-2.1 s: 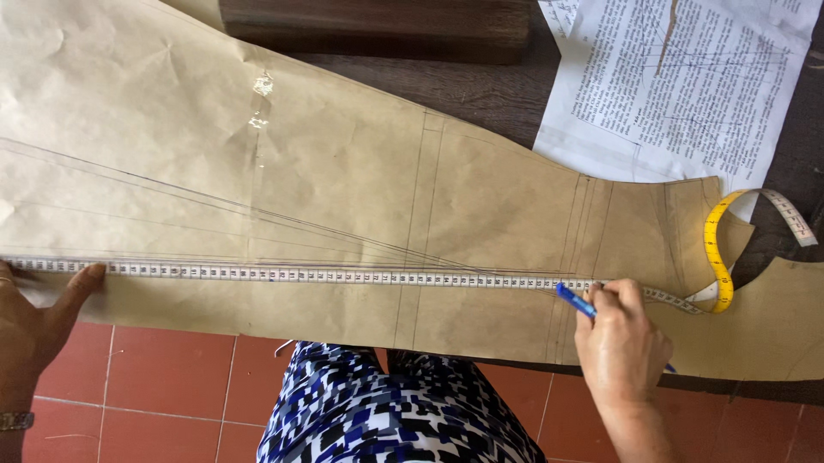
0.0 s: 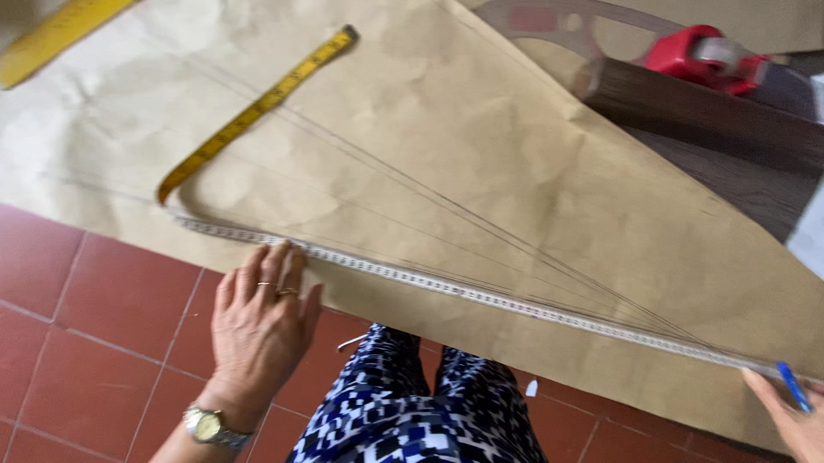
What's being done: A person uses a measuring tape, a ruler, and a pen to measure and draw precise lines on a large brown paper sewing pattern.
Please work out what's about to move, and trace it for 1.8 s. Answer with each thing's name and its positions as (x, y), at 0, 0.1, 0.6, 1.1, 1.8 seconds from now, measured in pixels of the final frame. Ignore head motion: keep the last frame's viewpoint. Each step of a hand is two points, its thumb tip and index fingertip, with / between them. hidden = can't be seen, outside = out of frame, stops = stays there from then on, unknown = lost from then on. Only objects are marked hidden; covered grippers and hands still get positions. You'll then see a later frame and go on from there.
blue pen: (794, 387) (784, 383) (775, 381) (771, 379) (765, 374)
left hand: (322, 284)/(299, 245) (322, 290)/(297, 244) (312, 287)/(295, 251) (318, 277)/(295, 250) (416, 275)/(291, 239)
right hand: (752, 374)/(760, 382) (744, 375)/(774, 408) (731, 364)/(750, 385) (731, 361)/(750, 397) (725, 358)/(754, 411)

